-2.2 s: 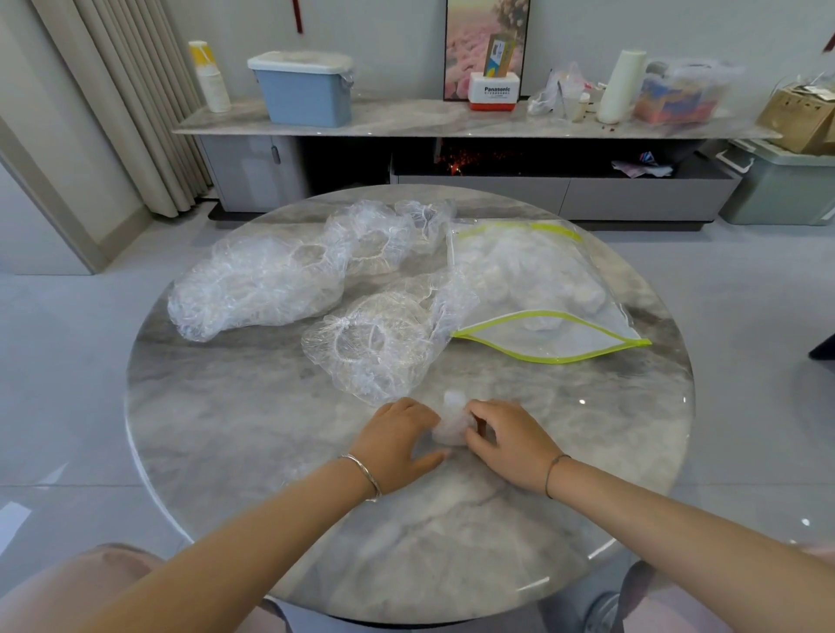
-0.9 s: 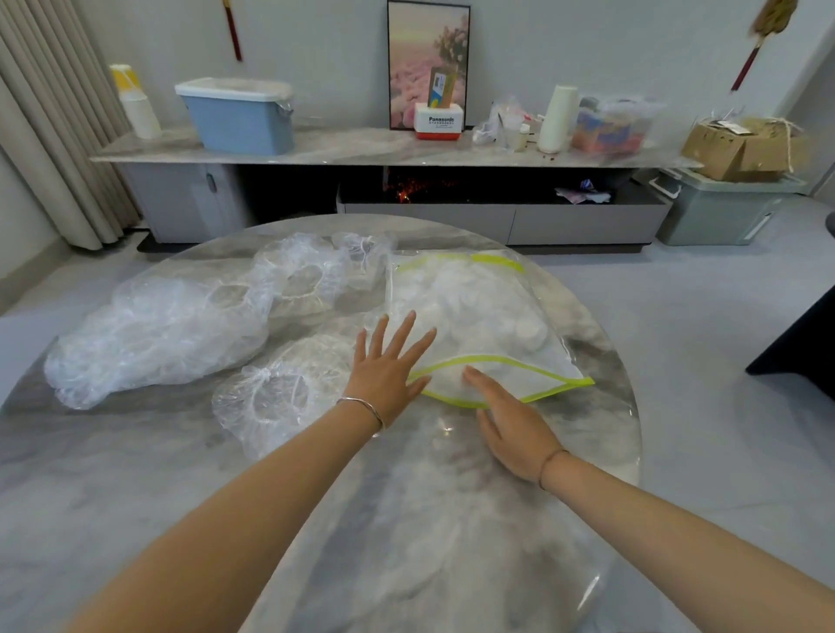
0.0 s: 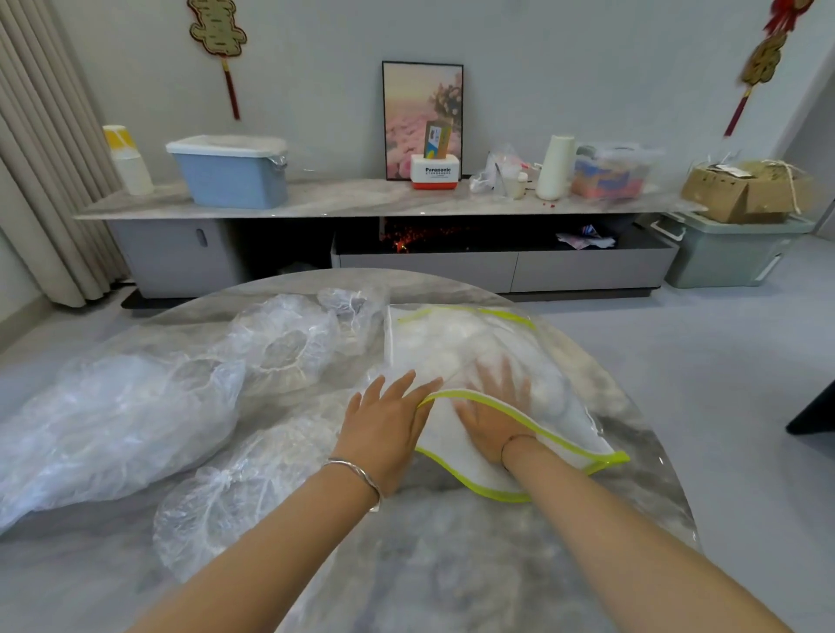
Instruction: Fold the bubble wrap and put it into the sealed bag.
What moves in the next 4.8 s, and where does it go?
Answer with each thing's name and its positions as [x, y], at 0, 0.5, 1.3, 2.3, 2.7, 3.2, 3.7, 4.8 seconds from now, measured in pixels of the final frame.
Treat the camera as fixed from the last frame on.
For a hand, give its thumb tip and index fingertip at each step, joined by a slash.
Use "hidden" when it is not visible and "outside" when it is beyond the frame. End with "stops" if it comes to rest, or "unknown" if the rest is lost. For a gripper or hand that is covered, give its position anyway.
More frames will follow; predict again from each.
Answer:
clear plastic cover: hidden hidden [296, 597] outside outside outside outside outside
left hand: [428, 399]/[443, 371] [376, 569]/[321, 434] [272, 616]/[290, 584] outside/[303, 615] outside/[370, 632] outside/[378, 624] outside outside
right hand: [456, 393]/[463, 367] [492, 605]/[459, 497] outside/[336, 564] outside/[457, 583] outside/[396, 603] outside/[392, 612] outside outside/[387, 612]

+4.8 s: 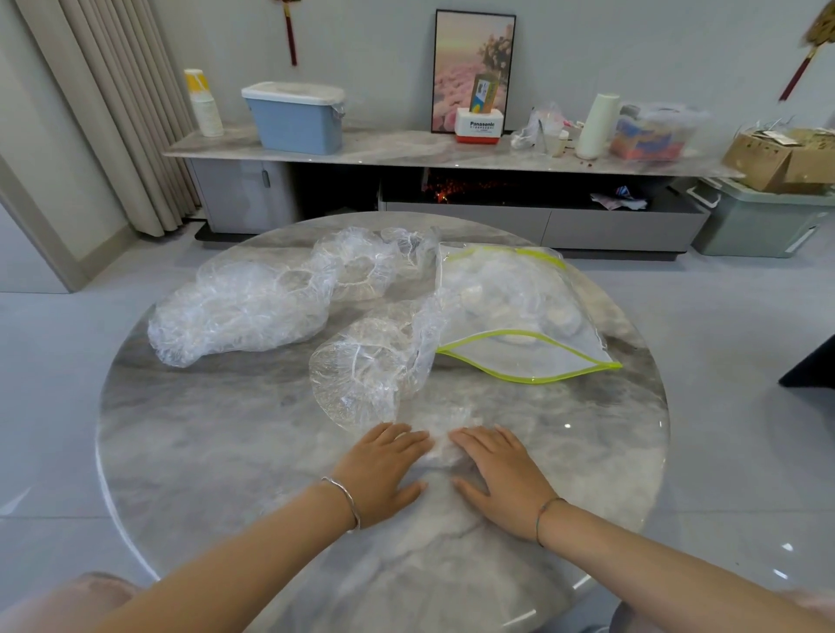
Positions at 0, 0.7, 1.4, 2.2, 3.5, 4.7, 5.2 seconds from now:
clear plastic cover: [442, 441] [439, 459] [450, 464] [432, 453] [437, 413] [537, 333] [515, 342]
left hand: [426, 487]/[426, 461] [418, 444]/[411, 441] [434, 498]/[435, 455] [410, 467]/[432, 438] [449, 405]/[429, 413] [462, 361]/[460, 329] [400, 429]/[368, 376]
right hand: [451, 474]/[446, 427] [458, 450]/[483, 462] [461, 475]/[457, 441] [464, 489]/[443, 443] [443, 424]/[451, 407] [510, 336]/[516, 316] [475, 403]/[473, 371]

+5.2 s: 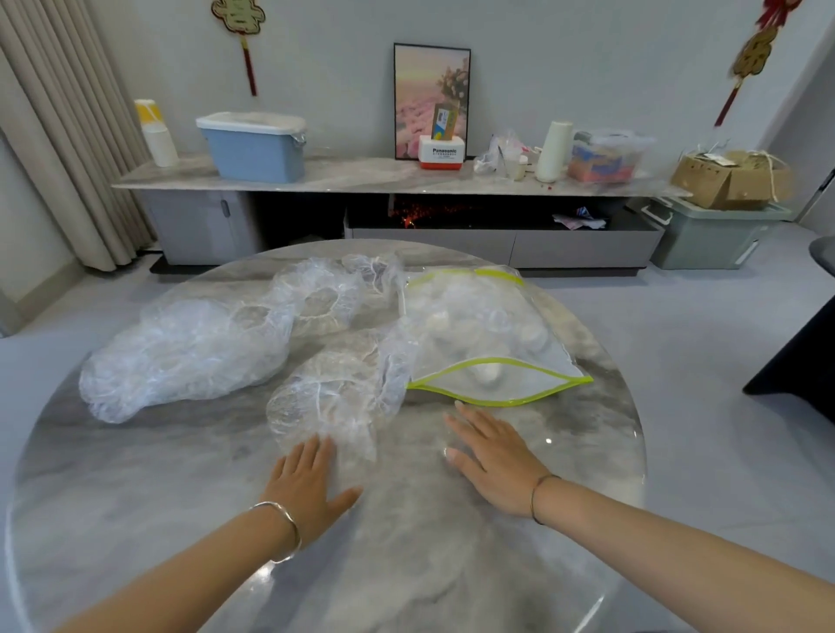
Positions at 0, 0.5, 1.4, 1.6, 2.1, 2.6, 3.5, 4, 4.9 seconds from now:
clear plastic cover: [333, 424] [327, 482] [381, 491] [390, 495] [394, 512] [394, 520] [387, 535] [397, 502] [408, 511]
left hand: [366, 478]/[330, 419] [362, 584]/[356, 528] [337, 502]/[344, 510] [323, 488]/[339, 501] [376, 518]/[390, 473] [381, 531]/[377, 478] outside/[376, 502] [370, 513]/[349, 526] [384, 546]/[385, 521]
right hand: [446, 444]/[443, 407] [408, 531]/[375, 512] [425, 508]/[436, 512] [433, 464]/[450, 499] [401, 509]/[391, 455] [406, 522]/[407, 504] [397, 553]/[396, 557] [440, 506]/[442, 503] [399, 544]/[403, 497]

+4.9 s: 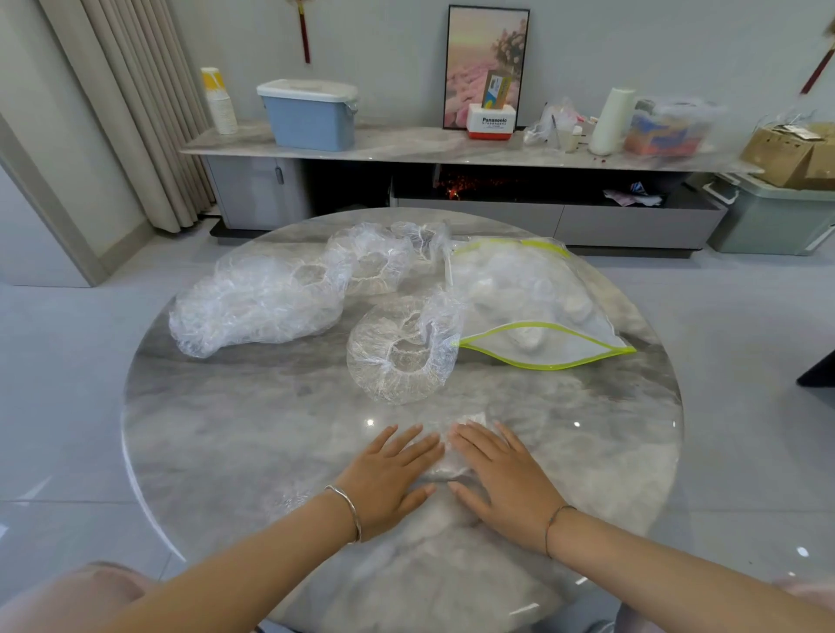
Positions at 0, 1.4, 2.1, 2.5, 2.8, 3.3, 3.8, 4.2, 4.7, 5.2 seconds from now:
clear plastic cover: [451, 450] [447, 446] [434, 436] [433, 441] [435, 453] [434, 438] [510, 376] [516, 340] [509, 318] hidden
left hand: [429, 477]/[429, 460] [441, 497]/[443, 434] [434, 470]/[434, 437] [413, 482]/[434, 451] [425, 450]/[412, 447] [436, 429]/[428, 415] [500, 373]/[487, 349] [485, 326]/[491, 291] [502, 339]/[484, 306] [436, 433]/[403, 374]
right hand: [444, 474]/[447, 439] [452, 456]/[457, 436] [454, 488]/[446, 456] [452, 464]/[450, 462] [445, 449]/[460, 444] [438, 442]/[441, 428] [514, 384]/[523, 378] [506, 356]/[501, 336] [488, 335]/[484, 315] [488, 424]/[465, 372]

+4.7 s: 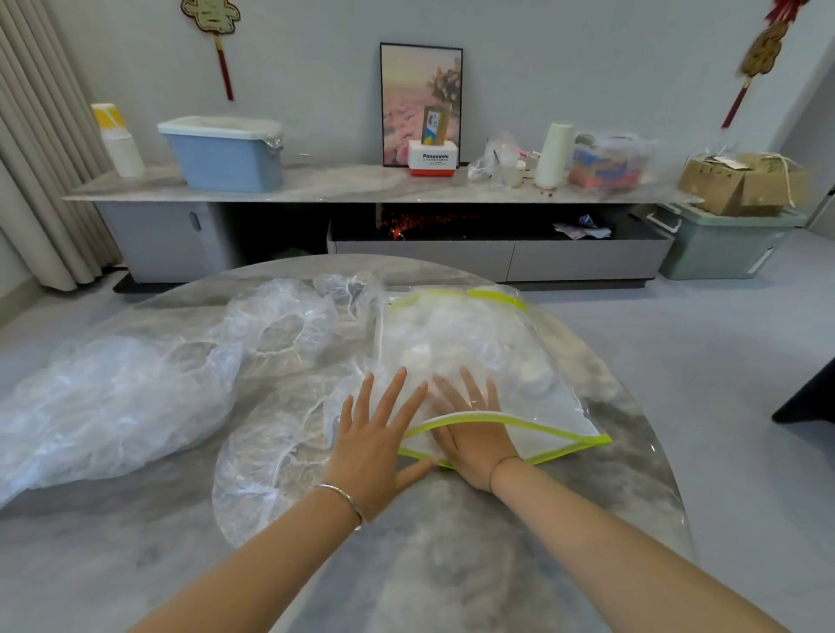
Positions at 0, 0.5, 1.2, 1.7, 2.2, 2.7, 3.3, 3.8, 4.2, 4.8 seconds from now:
clear plastic cover: hidden hidden [346, 528] [367, 597] outside outside outside outside outside outside
clear plastic cover: [277, 457] [284, 486] [258, 546] [243, 571] stops
left hand: [444, 443]/[421, 389] outside/[310, 503] outside/[293, 595] outside/[311, 620] outside/[316, 550] outside/[353, 618] outside/[347, 603] outside outside outside
right hand: [430, 426]/[426, 393] [430, 586]/[393, 502] [363, 580]/[352, 594] [396, 630]/outside [410, 611]/[426, 533] outside/[377, 583] outside [422, 622]/[434, 597] outside outside

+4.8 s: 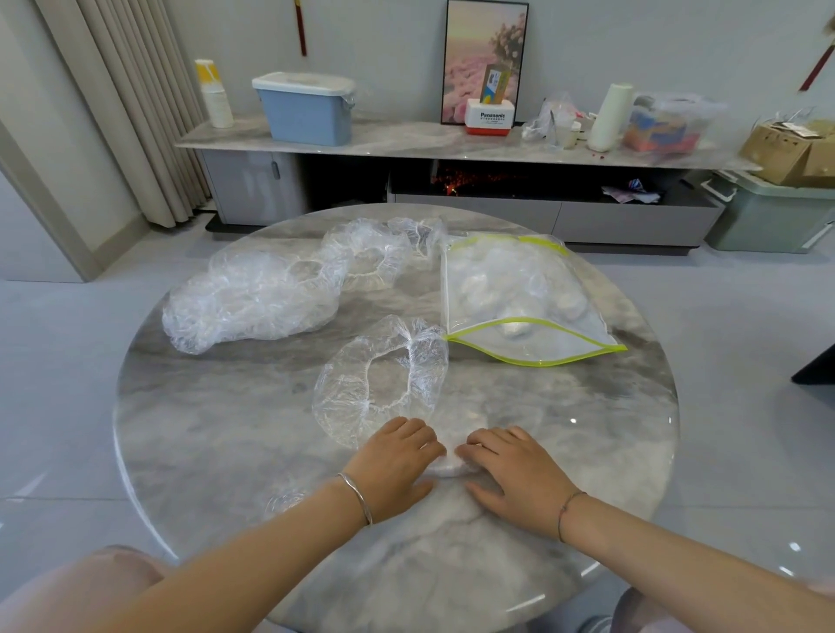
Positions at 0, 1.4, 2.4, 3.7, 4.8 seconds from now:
clear plastic cover: [450, 456] [454, 459] [458, 452] [519, 321] hidden
clear plastic cover: [380, 378] [380, 378] [380, 378] [380, 378] [429, 413]
left hand: [436, 482]/[441, 456] [441, 484]/[449, 435] [452, 462]/[445, 429] [460, 341]/[454, 312] [444, 473]/[426, 428]
right hand: [468, 486]/[462, 464] [470, 476]/[465, 467] [457, 454]/[470, 445] [494, 329]/[492, 318] [446, 507]/[429, 451]

